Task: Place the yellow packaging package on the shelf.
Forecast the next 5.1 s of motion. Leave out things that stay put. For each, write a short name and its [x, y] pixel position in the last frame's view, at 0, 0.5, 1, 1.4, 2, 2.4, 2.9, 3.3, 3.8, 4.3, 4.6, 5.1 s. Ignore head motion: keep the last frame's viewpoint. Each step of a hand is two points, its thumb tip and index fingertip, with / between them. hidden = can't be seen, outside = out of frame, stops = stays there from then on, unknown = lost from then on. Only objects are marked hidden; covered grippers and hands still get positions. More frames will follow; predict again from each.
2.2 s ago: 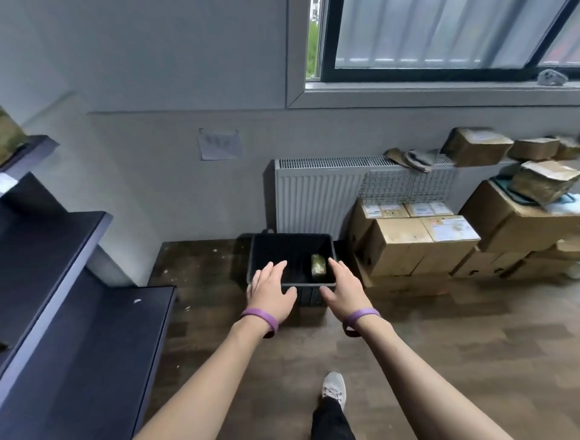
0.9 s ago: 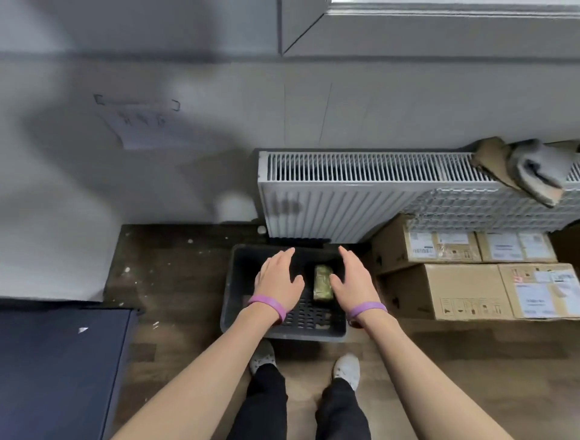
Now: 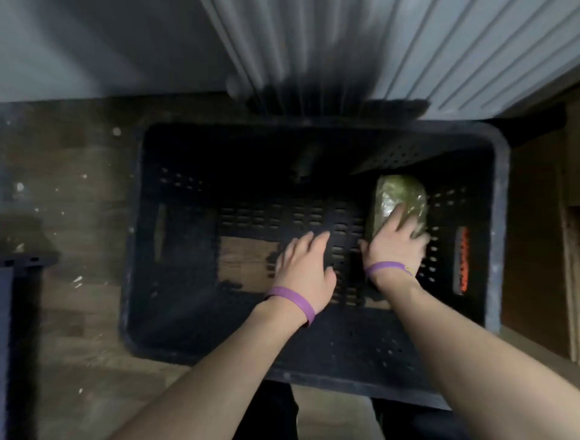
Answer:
small yellow-taped package with red-edged sticker: [399, 210] [384, 212] hidden hidden hidden hidden hidden hidden hidden hidden hidden hidden
left hand: [327, 263]/[324, 227] [308, 277]/[305, 235] unknown
right hand: [362, 241]/[403, 206] [353, 266]/[379, 212] unknown

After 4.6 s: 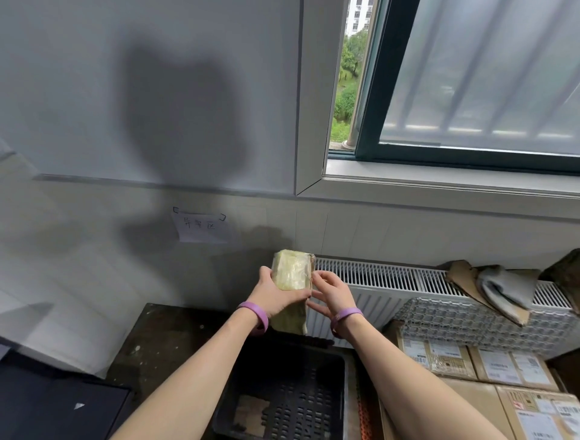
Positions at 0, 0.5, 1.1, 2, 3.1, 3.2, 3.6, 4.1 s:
small yellow-taped package with red-edged sticker: [292, 289] [294, 298] [293, 282] [264, 292] outside outside hidden hidden
left hand: [310, 287]/[279, 276] [289, 273]/[272, 262] [260, 254]/[251, 259] [249, 281]/[238, 276] outside outside unknown
right hand: [311, 275]/[308, 277] [314, 287]/[319, 282] [316, 288]/[321, 280] [271, 295]/[285, 265] outside/[59, 419] outside unknown

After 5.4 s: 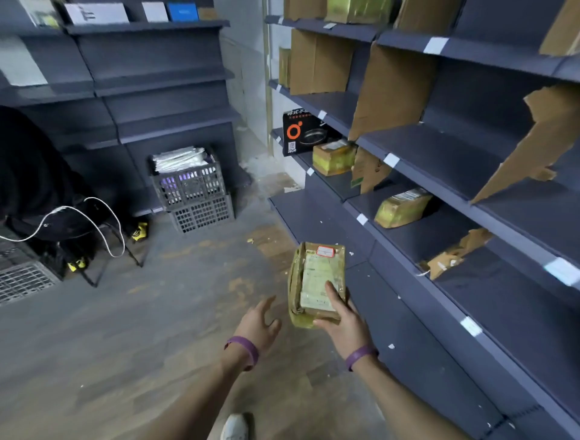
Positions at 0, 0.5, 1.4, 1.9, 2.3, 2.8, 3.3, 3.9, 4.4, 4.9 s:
small yellow-taped package with red-edged sticker: [318, 284] [275, 211] [251, 144] [253, 130] [252, 123] [272, 120] [280, 126] [284, 133] [284, 132] [289, 132]
left hand: [280, 318]/[273, 294] [247, 227]/[249, 213] [243, 149]/[239, 146] [243, 131]/[242, 131] [241, 122]/[243, 123] [262, 118]/[264, 119] [271, 120]/[272, 123] [275, 128]/[277, 130] [265, 133]/[272, 133] [272, 133]/[283, 130]
right hand: [314, 324]/[326, 282] [268, 235]/[274, 206] [249, 157]/[254, 140] [249, 137]/[256, 127] [245, 130]/[254, 117] [265, 128]/[271, 112] [272, 131]/[282, 121] [277, 138]/[285, 130] [273, 141]/[278, 139] [279, 139]/[287, 135]

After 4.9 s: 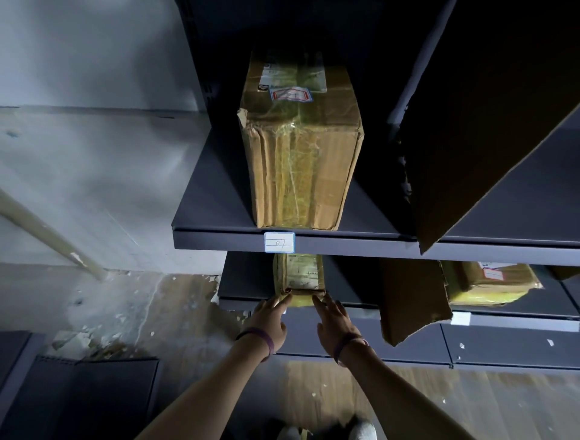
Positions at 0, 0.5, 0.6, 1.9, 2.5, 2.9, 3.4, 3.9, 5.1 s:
left hand: [281, 319]/[290, 288] [285, 317]/[288, 287] [289, 322]/[290, 290] [401, 312]/[396, 176] [266, 244]/[262, 168] [266, 241]/[273, 173] [260, 230]/[265, 173] [267, 240]/[269, 183] [285, 315]/[288, 277]
right hand: [324, 320]/[313, 290] [319, 322]/[312, 291] [318, 325]/[314, 293] [464, 326]/[463, 194] [312, 254]/[304, 171] [321, 248]/[310, 172] [324, 246]/[310, 183] [318, 252]/[307, 191] [320, 325]/[313, 287]

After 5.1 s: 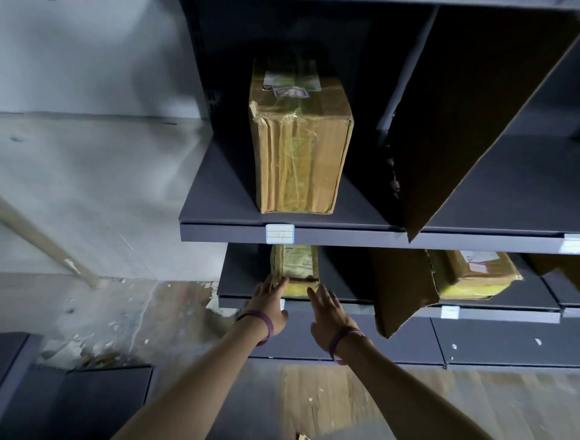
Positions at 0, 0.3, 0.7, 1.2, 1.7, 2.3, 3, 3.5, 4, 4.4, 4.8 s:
left hand: [283, 308]/[286, 273] [285, 308]/[285, 273] [281, 300]/[281, 265] [292, 306]/[289, 269] [343, 287]/[343, 238] outside outside outside outside outside outside
right hand: [317, 317]/[310, 282] [318, 311]/[310, 275] [317, 306]/[309, 272] [318, 312]/[315, 273] [362, 303]/[356, 243] outside outside outside outside outside outside

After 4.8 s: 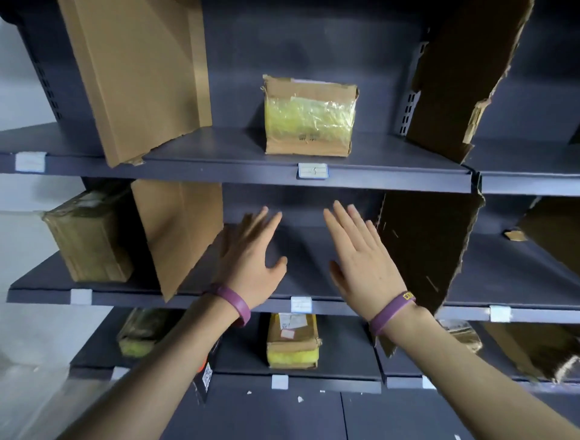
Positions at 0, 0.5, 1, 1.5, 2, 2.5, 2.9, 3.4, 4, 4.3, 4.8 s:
narrow yellow-taped parcel with barcode label: [460, 337] [460, 337] [460, 337] [460, 337] [460, 337] [460, 337] [460, 337] [460, 337] [460, 337] [462, 344] [456, 350]
left hand: [283, 252]/[279, 207] [283, 368]/[282, 329] [276, 374]/[279, 340] [275, 364]/[278, 333] [273, 368]/[276, 336] [351, 371]/[351, 331] [483, 425]/[471, 370] [530, 414]/[514, 364] [488, 372]/[474, 336] [484, 374]/[467, 338] [481, 373]/[463, 336]
right hand: [335, 263]/[327, 212] [318, 372]/[301, 330] [319, 373]/[308, 338] [317, 368]/[306, 331] [315, 369]/[309, 333] [385, 380]/[381, 333] outside/[522, 377] [578, 437]/[559, 376] [521, 386]/[498, 346] [509, 380]/[483, 343] [497, 370]/[476, 335]

